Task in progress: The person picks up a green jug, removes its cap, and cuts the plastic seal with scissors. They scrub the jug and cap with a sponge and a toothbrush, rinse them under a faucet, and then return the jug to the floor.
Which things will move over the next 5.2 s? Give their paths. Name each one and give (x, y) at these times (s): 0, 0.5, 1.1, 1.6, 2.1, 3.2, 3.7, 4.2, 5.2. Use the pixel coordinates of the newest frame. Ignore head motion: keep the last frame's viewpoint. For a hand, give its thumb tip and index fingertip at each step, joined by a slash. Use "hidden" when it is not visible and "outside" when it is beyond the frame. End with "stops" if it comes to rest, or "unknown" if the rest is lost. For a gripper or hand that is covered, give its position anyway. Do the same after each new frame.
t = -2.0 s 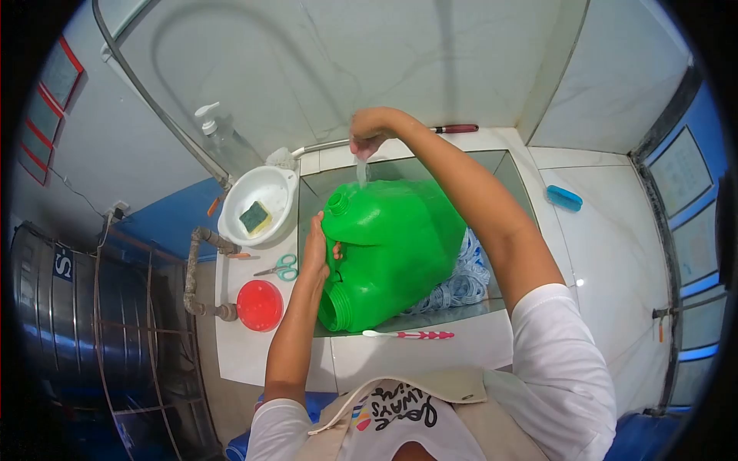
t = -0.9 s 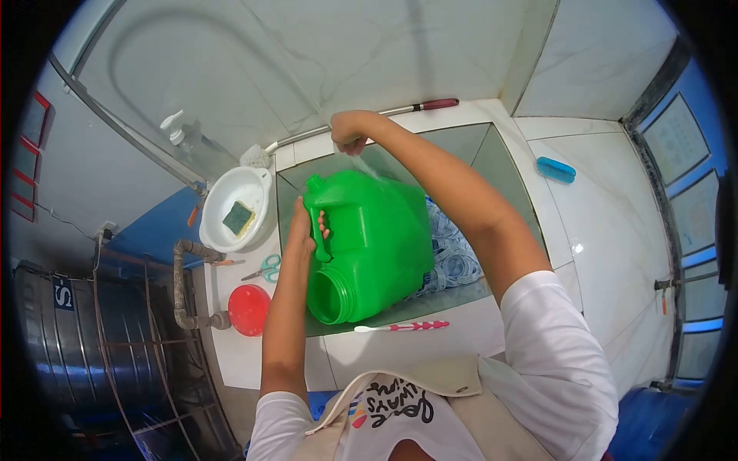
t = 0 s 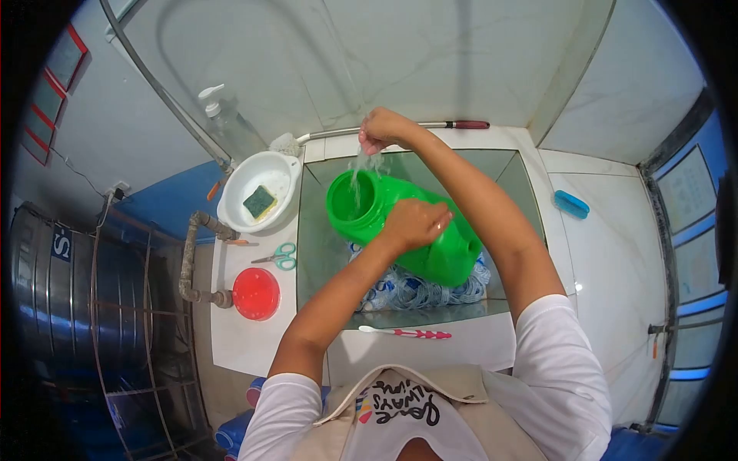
green plastic jug: (404, 230) (404, 231) (395, 229) (399, 226) (397, 230) (410, 224) (402, 241) (322, 181) (299, 232)
pink and white toothbrush: (407, 332) (407, 332) (407, 332) (462, 211) (388, 132) (394, 141) stops
left hand: (443, 213)/(434, 207) (380, 226)/(360, 190) (368, 200)/(356, 201) (360, 202)/(350, 206) (360, 212)/(349, 217) (395, 182)/(384, 172) (340, 240)/(352, 237) (314, 269)/(331, 266) (231, 339)/(255, 322)
right hand: (364, 132)/(363, 140) (364, 136)/(363, 145) (391, 246)/(394, 242) (477, 227)/(470, 222) (391, 122)/(392, 120) (358, 122)/(355, 133) (392, 218)/(381, 190) (297, 72)/(301, 42) (290, 74)/(313, 59)

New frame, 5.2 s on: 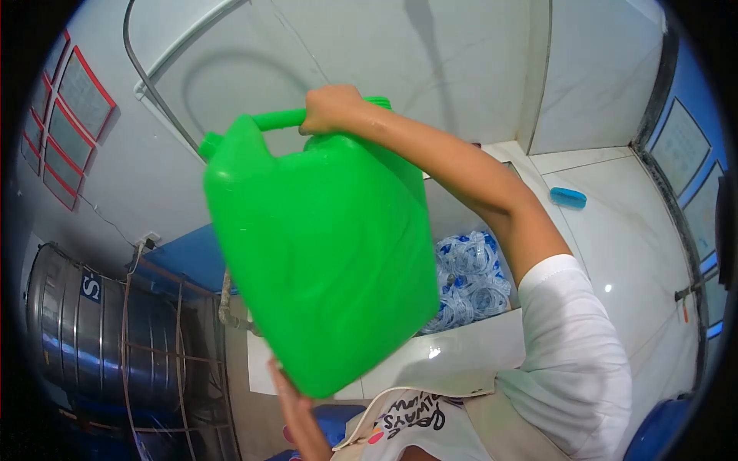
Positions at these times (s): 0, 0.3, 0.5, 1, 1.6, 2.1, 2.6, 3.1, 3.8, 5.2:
green plastic jug: (325, 248) (319, 229) (345, 222) (452, 182) (490, 176) (488, 177) (490, 180) hidden hidden (488, 150)
blue plastic seal: hidden hidden hidden (346, 152) (397, 116) (397, 116) (398, 119) hidden hidden (374, 120)
left hand: (269, 349)/(291, 337) (270, 336)/(290, 324) (250, 325)/(271, 310) (238, 236)/(235, 229) (258, 260)/(261, 261) (241, 263)/(242, 258) (250, 262)/(239, 258) (257, 260)/(238, 260) (257, 259)/(237, 259) (308, 228)/(317, 213)
right hand: (305, 126)/(320, 113) (311, 122)/(324, 107) (386, 125)/(396, 123) (454, 230)/(457, 217) (469, 231)/(457, 223) (469, 232)/(459, 224) (481, 231)/(467, 224) unknown

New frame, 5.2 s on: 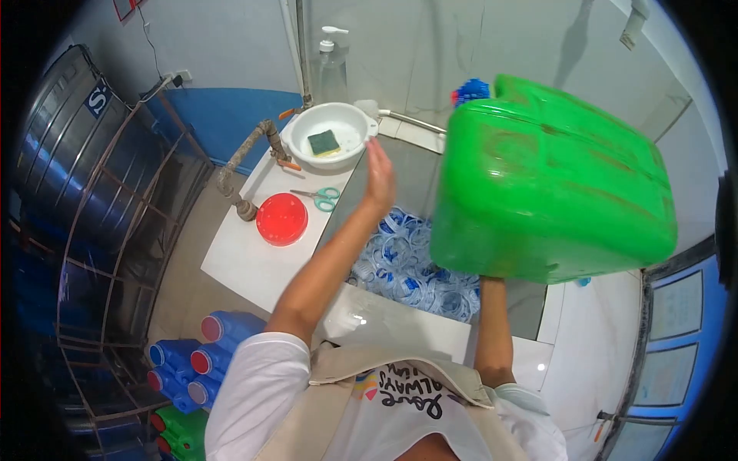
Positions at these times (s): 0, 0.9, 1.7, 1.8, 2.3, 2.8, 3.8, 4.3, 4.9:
green plastic jug: (548, 184) (469, 237) (432, 240) (428, 236) (414, 253) (401, 257) (471, 245) (443, 244) (432, 259)
teal-handled scissors: (319, 197) (319, 197) (319, 197) (319, 197) (319, 197) (353, 195) (522, 164) (536, 235) (535, 249)
blue plastic seal: (472, 91) hidden hidden hidden hidden hidden (539, 250) (508, 232) (498, 257)
left hand: (373, 141)/(383, 133) (473, 187)/(481, 161) (355, 223)/(354, 213) (359, 229)/(354, 221) (400, 246)/(400, 237) (378, 259)/(389, 243) (411, 207)/(412, 209) (377, 218)/(374, 219) (364, 222)/(363, 226)
right hand: (515, 237)/(510, 224) (505, 216)/(519, 196) (511, 223)/(507, 225) (499, 218)/(498, 223) (338, 201)/(343, 194) (373, 197)/(372, 192) (528, 167)/(531, 163) (543, 248)/(548, 237) (547, 253)/(546, 252)

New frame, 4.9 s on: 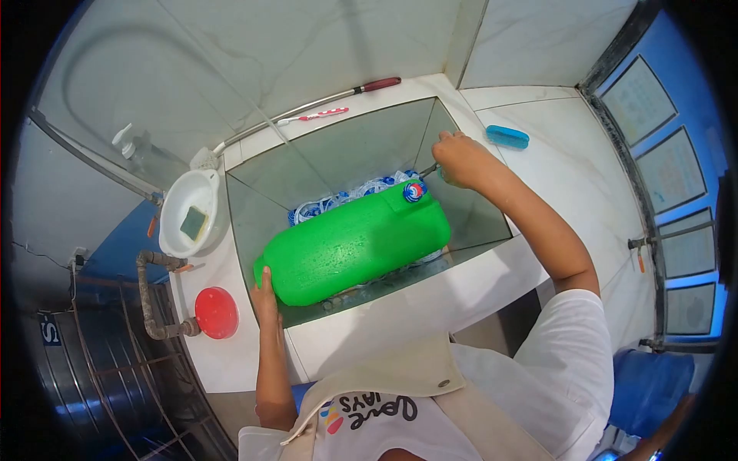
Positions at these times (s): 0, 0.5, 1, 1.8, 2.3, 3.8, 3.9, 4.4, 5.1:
green plastic jug: (352, 244) (353, 244) (349, 243) (357, 249) (361, 250) (361, 251) (360, 251) (361, 252) (367, 242)
teal-handled scissors: (436, 167) (429, 176) (407, 186) (430, 192) (424, 188) (400, 190) (398, 190) (388, 196) (438, 132)
blue plastic seal: (413, 192) (413, 193) (418, 198) (427, 206) (424, 206) (416, 205) (416, 206) (418, 209) (437, 155)
left hand: (267, 268)/(273, 267) (266, 268)/(273, 267) (266, 268)/(273, 267) (270, 266)/(275, 265) (275, 264)/(284, 267) (271, 262)/(279, 268) (272, 262)/(281, 270) (273, 263)/(282, 272) (270, 254)/(287, 257)
right hand: (452, 163)/(450, 162) (446, 175)/(442, 169) (428, 206)/(427, 199) (437, 187)/(436, 184) (435, 203)/(435, 198) (413, 191)/(414, 183) (412, 194)/(412, 187) (405, 203)/(404, 199) (445, 147)/(448, 139)

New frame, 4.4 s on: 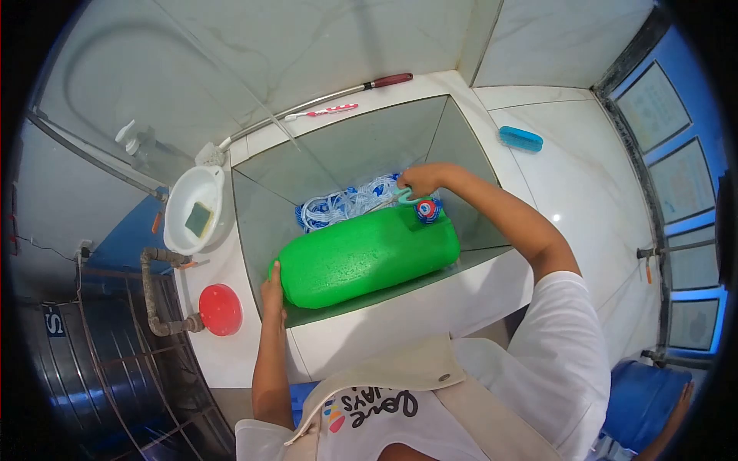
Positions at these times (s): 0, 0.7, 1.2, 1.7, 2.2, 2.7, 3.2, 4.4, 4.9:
green plastic jug: (368, 252) (374, 244) (356, 226) (342, 222) (330, 229) (322, 226) (331, 217) (356, 225) (356, 224)
pink and white toothbrush: (324, 112) (324, 112) (324, 112) (324, 112) (301, 133) (197, 203) (347, 123) (401, 159) (396, 158)
teal-handled scissors: (397, 197) (449, 133) (449, 98) (442, 86) (454, 92) stops
blue plastic seal: (427, 211) (449, 156) hidden hidden hidden hidden hidden hidden hidden
left hand: (277, 262)/(287, 271) (275, 255)/(292, 257) (253, 267)/(270, 261) (262, 269)/(279, 268) (273, 275)/(284, 295) (286, 275)/(282, 284) (335, 153)/(323, 140) (380, 174)/(363, 167) (381, 171)/(365, 160)
right hand: (414, 205)/(413, 200) (457, 148)/(461, 140) (456, 108)/(459, 109) (452, 90)/(454, 87) (315, 136)/(310, 124) (202, 203)/(204, 199) (357, 130)/(351, 126) (413, 154)/(407, 152) (411, 152)/(404, 148)

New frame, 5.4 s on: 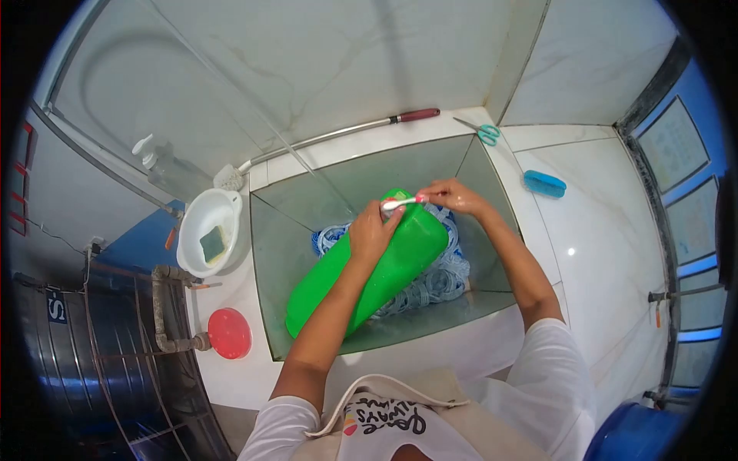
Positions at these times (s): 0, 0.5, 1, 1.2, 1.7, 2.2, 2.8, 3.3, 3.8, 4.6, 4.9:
green plastic jug: (374, 267) (372, 268) (373, 268) (373, 268) (372, 265) (369, 267) (371, 266) (367, 268) (365, 266) (358, 257) (356, 260)
pink and white toothbrush: (416, 199) (426, 190) (422, 193) (424, 192) (414, 192) (398, 193) (400, 196) (428, 188) (429, 173) (389, 131) (389, 131)
left hand: (402, 223)/(385, 212) (396, 221)/(385, 209) (396, 211)/(385, 209) (395, 212)/(380, 210) (395, 214)/(378, 214) (381, 219)/(375, 186) (399, 209)/(383, 192) (395, 212)/(380, 197) (390, 208)/(377, 195) (362, 183)/(357, 179) (340, 186)/(341, 180)
right hand: (431, 196)/(425, 193) (431, 195)/(426, 192) (431, 192)/(425, 188) (431, 190)/(424, 188) (423, 195)/(419, 193) (418, 177)/(413, 173) (415, 198)/(419, 194) (443, 183)/(446, 181) (438, 168)/(432, 167) (328, 177)/(328, 176) (354, 199)/(351, 191)

